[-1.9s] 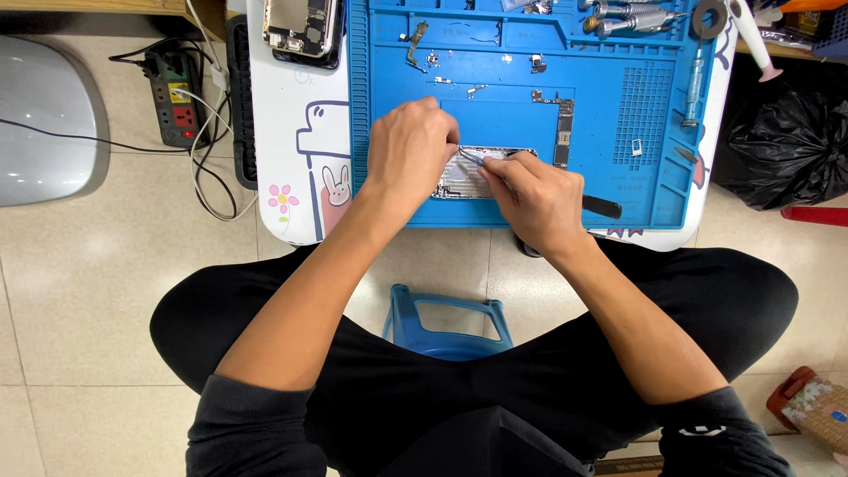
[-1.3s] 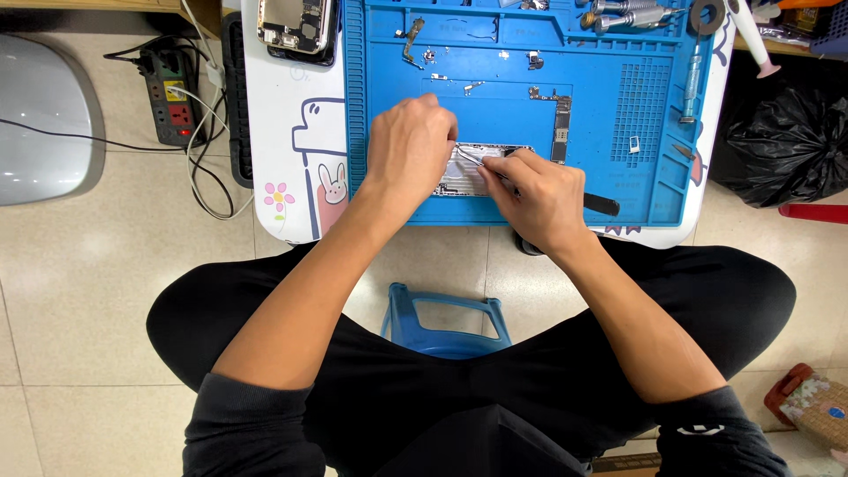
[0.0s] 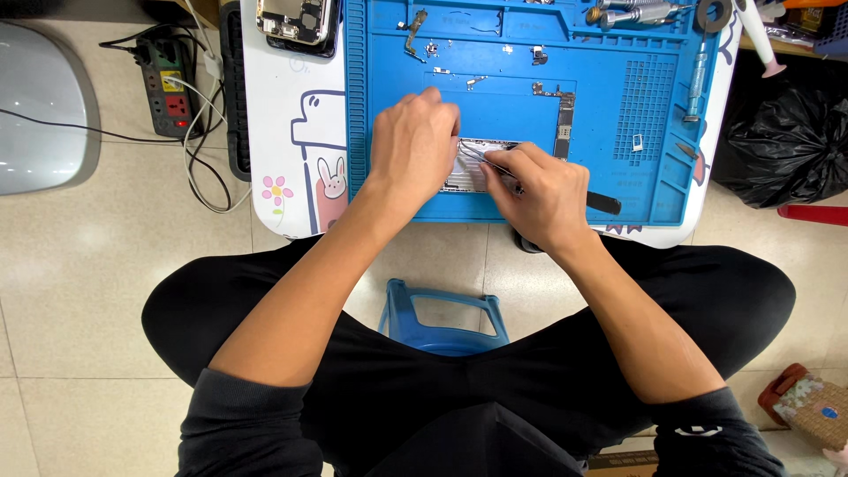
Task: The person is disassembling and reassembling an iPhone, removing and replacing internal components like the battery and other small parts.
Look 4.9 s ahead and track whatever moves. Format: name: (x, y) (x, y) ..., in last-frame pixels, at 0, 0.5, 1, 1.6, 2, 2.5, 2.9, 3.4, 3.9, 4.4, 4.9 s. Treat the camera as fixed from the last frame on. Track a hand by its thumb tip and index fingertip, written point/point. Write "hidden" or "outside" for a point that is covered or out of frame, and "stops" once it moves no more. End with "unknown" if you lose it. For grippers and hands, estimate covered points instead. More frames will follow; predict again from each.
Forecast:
curved metal tweezers: (496, 166) (502, 161) (541, 136) (527, 142) (530, 138) (543, 129) (518, 151) (507, 153) stops
right hand: (486, 163)/(488, 161) (491, 156)/(489, 152) (528, 127)/(526, 126) (519, 135)/(519, 133) (523, 132)/(522, 128) (535, 121)/(536, 119) (506, 149)/(504, 143) (494, 152)/(492, 146) stops

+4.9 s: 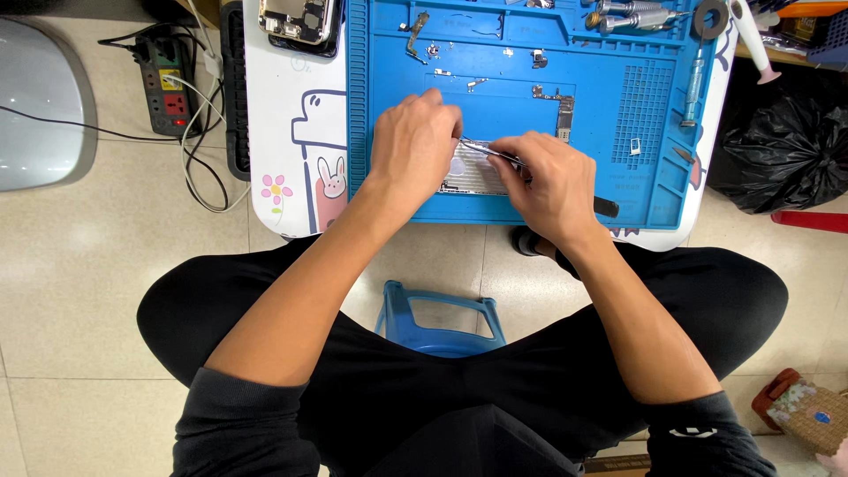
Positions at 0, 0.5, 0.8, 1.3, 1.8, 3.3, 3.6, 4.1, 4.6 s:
curved metal tweezers: (504, 156) (504, 156) (502, 157) (535, 139) (561, 129) (571, 137) (560, 137) (517, 152) (511, 146)
black flex cable: (415, 36) (415, 36) (415, 36) (415, 36) (423, 24) (520, 113) (515, 117) (479, 161) (471, 156)
left hand: (448, 142)/(450, 142) (446, 142)/(448, 141) (442, 141)/(446, 138) (432, 97)/(427, 97) (432, 28)/(405, 15) (511, 122)/(505, 117) (499, 156)/(493, 124) (465, 156)/(478, 145) (459, 147)/(467, 136)
right hand: (496, 153)/(494, 147) (494, 153)/(492, 149) (493, 151)/(489, 148) (525, 134)/(525, 122) (552, 126)/(549, 116) (526, 132)/(526, 130) (530, 131)/(529, 140) (494, 159)/(500, 170) (477, 143)/(479, 146)

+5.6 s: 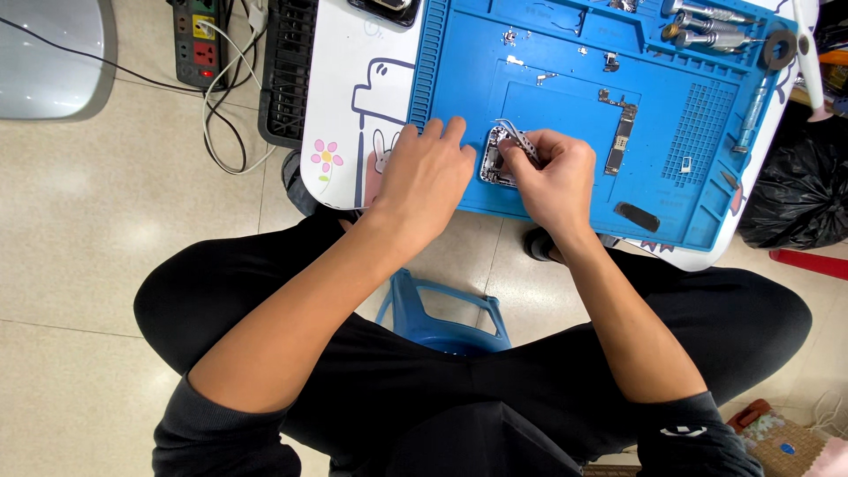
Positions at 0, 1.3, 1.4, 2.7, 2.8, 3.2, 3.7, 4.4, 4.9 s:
left hand: (432, 187)/(453, 166) (471, 177)/(488, 154) (473, 176)/(488, 155) (455, 162)/(468, 157) (457, 164)/(472, 158) (462, 165)/(479, 159) (469, 173)/(478, 154) (487, 180)/(480, 150) (476, 177)/(477, 149)

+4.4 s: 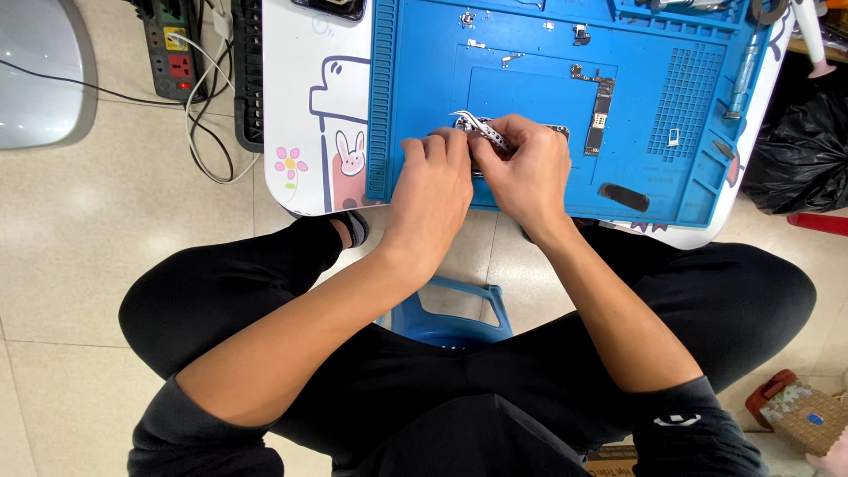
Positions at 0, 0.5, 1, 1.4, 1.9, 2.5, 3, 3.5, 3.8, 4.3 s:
curved metal tweezers: (493, 135) (494, 135) (554, 113) (541, 118) (516, 123) (543, 112) (525, 123) stops
left hand: (456, 173)/(446, 142) (445, 171)/(443, 141) (444, 173)/(445, 143) (456, 151)/(475, 124) (453, 152)/(474, 128) (441, 162)/(469, 128) (439, 161)/(454, 148) (439, 160)/(458, 145) (439, 159)/(456, 146) (456, 165)/(461, 135)
right hand: (484, 138)/(480, 135) (482, 137)/(480, 135) (531, 116)/(530, 116) (526, 125)/(526, 115) (506, 128)/(505, 114) (529, 112)/(529, 105) (511, 127)/(511, 113) stops

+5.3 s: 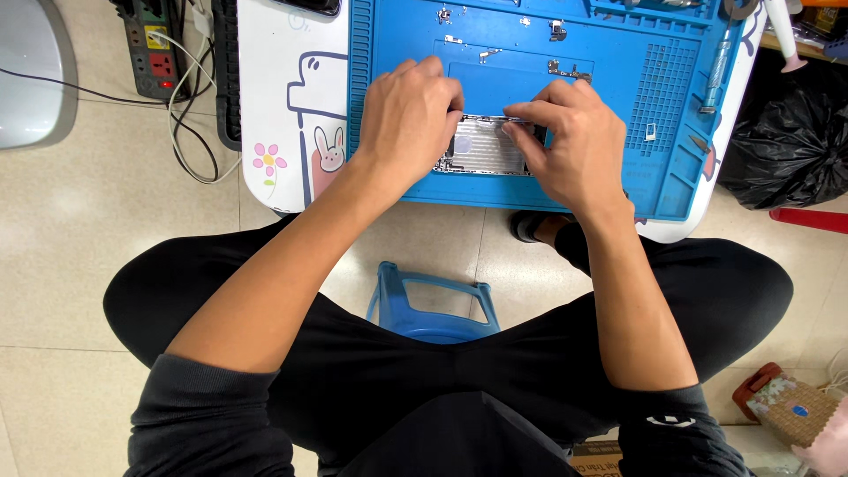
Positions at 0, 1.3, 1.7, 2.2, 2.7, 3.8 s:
left hand: (460, 110)/(454, 112) (427, 110)/(441, 127) (444, 108)/(453, 118) (446, 107)/(454, 115) (450, 109)/(455, 116) (431, 110)/(457, 111)

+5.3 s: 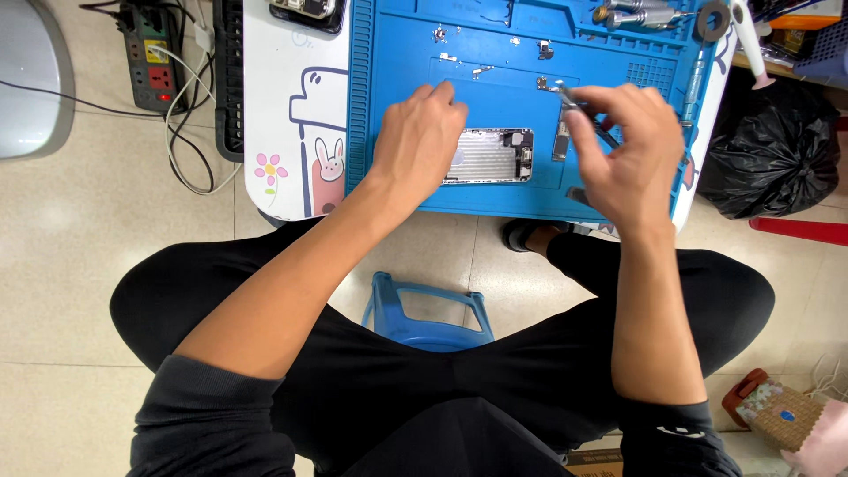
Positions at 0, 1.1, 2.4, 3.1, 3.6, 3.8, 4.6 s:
curved metal tweezers: (591, 119) (687, 137) stops
light blue precision screwdriver: (694, 86) (701, 90) (656, 82) (653, 71) (572, 139) (563, 146) (579, 129)
left hand: (415, 130)/(439, 142) (428, 130)/(446, 144) (469, 122)/(456, 111) (469, 124)/(455, 115) (542, 140)/(550, 136) (537, 143)/(544, 134) (531, 115)/(537, 107)
right hand: (569, 110)/(569, 99) (713, 69)/(720, 74) (641, 84)/(651, 76) (643, 77)/(653, 75) (552, 140)/(554, 136) (538, 141)/(544, 139) (548, 122)/(553, 103)

